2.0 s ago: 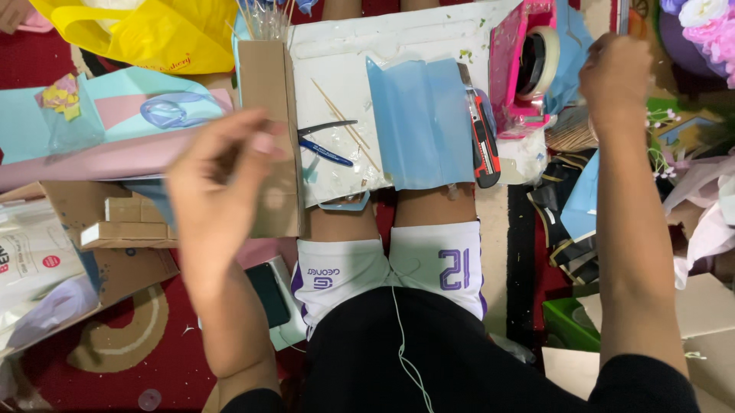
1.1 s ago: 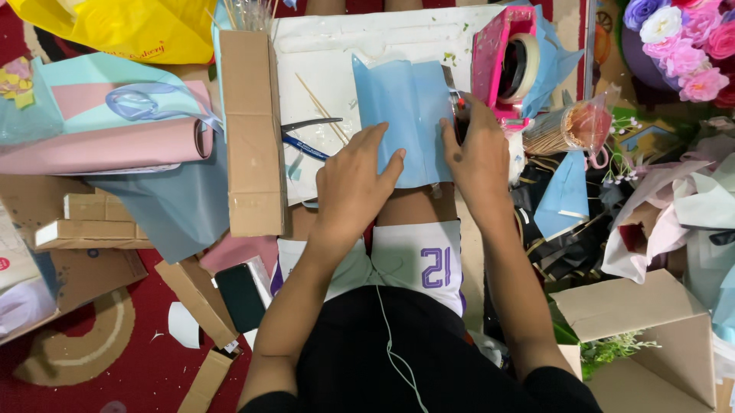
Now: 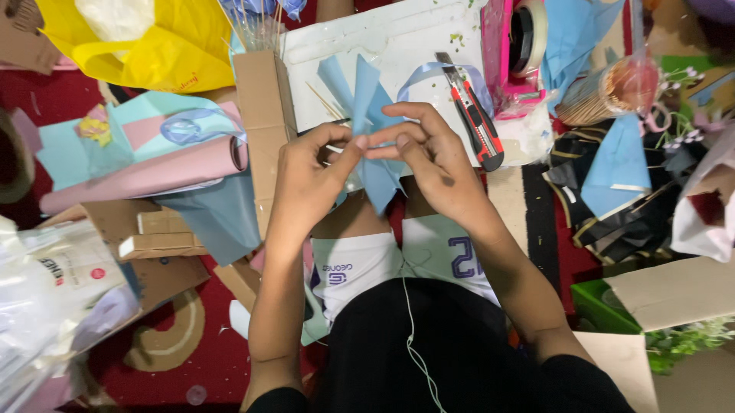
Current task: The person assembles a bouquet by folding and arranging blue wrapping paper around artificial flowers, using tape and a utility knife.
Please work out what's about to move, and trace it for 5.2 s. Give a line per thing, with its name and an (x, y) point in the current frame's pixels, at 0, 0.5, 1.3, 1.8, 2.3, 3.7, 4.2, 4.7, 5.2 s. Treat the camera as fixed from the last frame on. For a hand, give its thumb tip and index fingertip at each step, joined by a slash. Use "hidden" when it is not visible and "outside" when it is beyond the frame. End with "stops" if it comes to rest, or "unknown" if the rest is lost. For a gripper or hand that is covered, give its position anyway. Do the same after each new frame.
light blue wrapping paper sheet: (365, 128) (349, 148) (310, 184) (346, 189) (404, 160) (365, 192) (378, 125) (368, 147) (380, 139)
left hand: (361, 140)/(359, 144) (332, 164)/(338, 170) (283, 216)/(280, 235) (299, 197)/(313, 192) (342, 184)/(328, 156) (387, 149)/(399, 155) (329, 256)/(344, 177) (429, 184)/(424, 184) (415, 184)/(416, 191)
right hand: (405, 139)/(384, 115) (413, 153)/(381, 142) (369, 131)/(353, 121) (361, 194)/(343, 149) (416, 166)/(420, 145) (420, 167)/(411, 163) (461, 137)/(453, 136) (429, 170)/(428, 168) (461, 154)/(456, 150)

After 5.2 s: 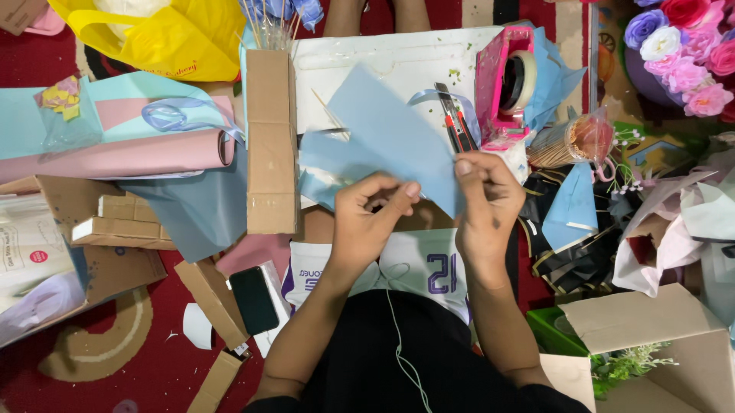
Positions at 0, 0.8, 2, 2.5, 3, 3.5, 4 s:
light blue wrapping paper sheet: (390, 140) (442, 166) (428, 148) (425, 161) (430, 179) (420, 179) (431, 191)
left hand: (419, 185)/(418, 193) (427, 189)/(414, 176) (420, 164)/(408, 145) (427, 178)/(414, 160) (435, 194)/(426, 177) (406, 203)/(408, 184) (423, 187)/(410, 204)
right hand: (463, 164)/(458, 160) (523, 165)/(525, 158) (444, 194)/(459, 175) (472, 162)/(529, 164) (478, 147)/(537, 148) (462, 195)/(457, 158) (448, 183)/(444, 166)

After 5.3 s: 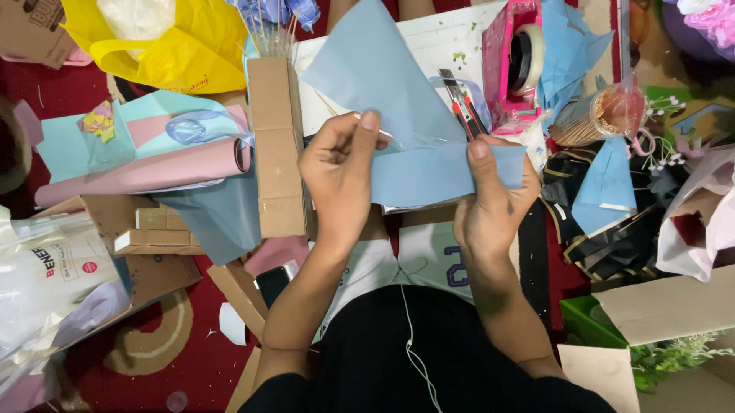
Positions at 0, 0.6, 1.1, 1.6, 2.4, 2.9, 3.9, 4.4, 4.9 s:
light blue wrapping paper sheet: (373, 80) (355, 29) (401, 73) (378, 67) (389, 65) stops
narrow blue paper strip: (442, 172) (554, 189) (579, 184) (555, 167) (450, 100) (451, 101) (476, 106) (535, 85) (650, 119)
left hand: (372, 117)/(379, 123) (333, 29)/(332, 26) (377, 78)/(360, 47) (349, 53)/(350, 32) (433, 93)/(449, 105) (444, 142)/(443, 125) (430, 121)/(441, 112) (457, 184)/(457, 180) (452, 197)/(460, 187)
right hand: (481, 145)/(486, 142) (643, 173)/(642, 170) (632, 175)/(666, 157) (604, 156)/(625, 148) (427, 213)/(407, 157) (472, 147)/(457, 94) (462, 97)/(465, 115) (526, 68)/(516, 61) (649, 109)/(637, 118)

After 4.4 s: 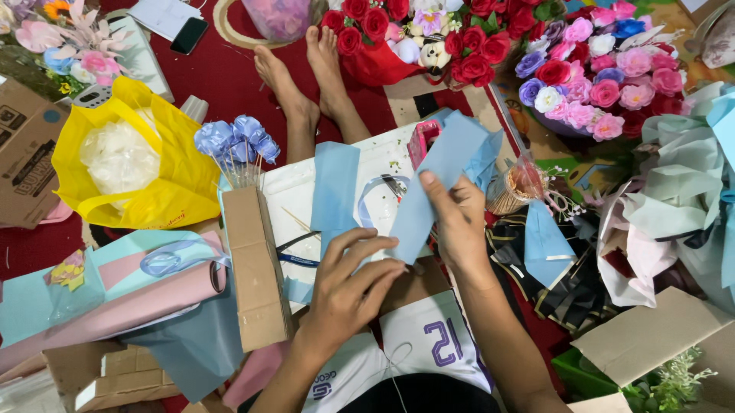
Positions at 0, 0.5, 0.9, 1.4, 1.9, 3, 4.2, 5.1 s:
narrow blue paper strip: (434, 187) (522, 194) (537, 197) (551, 208) (537, 211) (483, 215) (487, 208) (505, 207)
left hand: (398, 266)/(398, 263) (403, 278)/(408, 269) (415, 264)/(418, 263) (417, 261)/(420, 254) (419, 262)/(414, 270) (429, 265)/(417, 263) (424, 230)/(396, 254) (382, 211)/(396, 197)
right hand: (428, 176)/(421, 172) (518, 189)/(515, 195) (529, 198)/(533, 217) (546, 202)/(541, 209) (535, 200)/(527, 208) (470, 210)/(476, 222) (482, 208)/(485, 220) (498, 210)/(503, 225)

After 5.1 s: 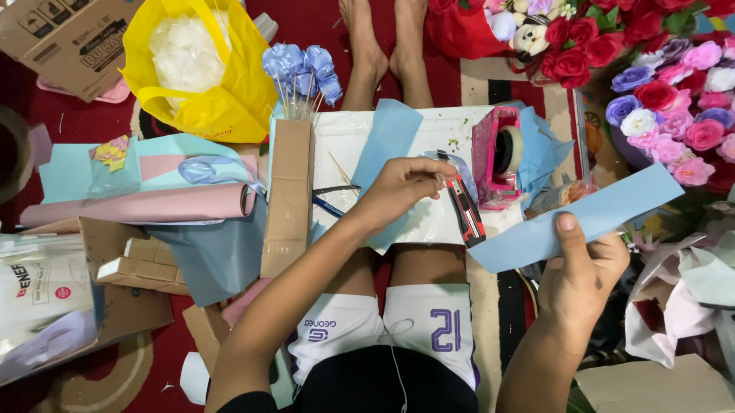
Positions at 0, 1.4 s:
narrow blue paper strip: (577, 218) (489, 202)
left hand: (437, 184)/(456, 174) (198, 190)/(187, 231)
right hand: (568, 219)/(566, 236) (469, 212)/(481, 221)

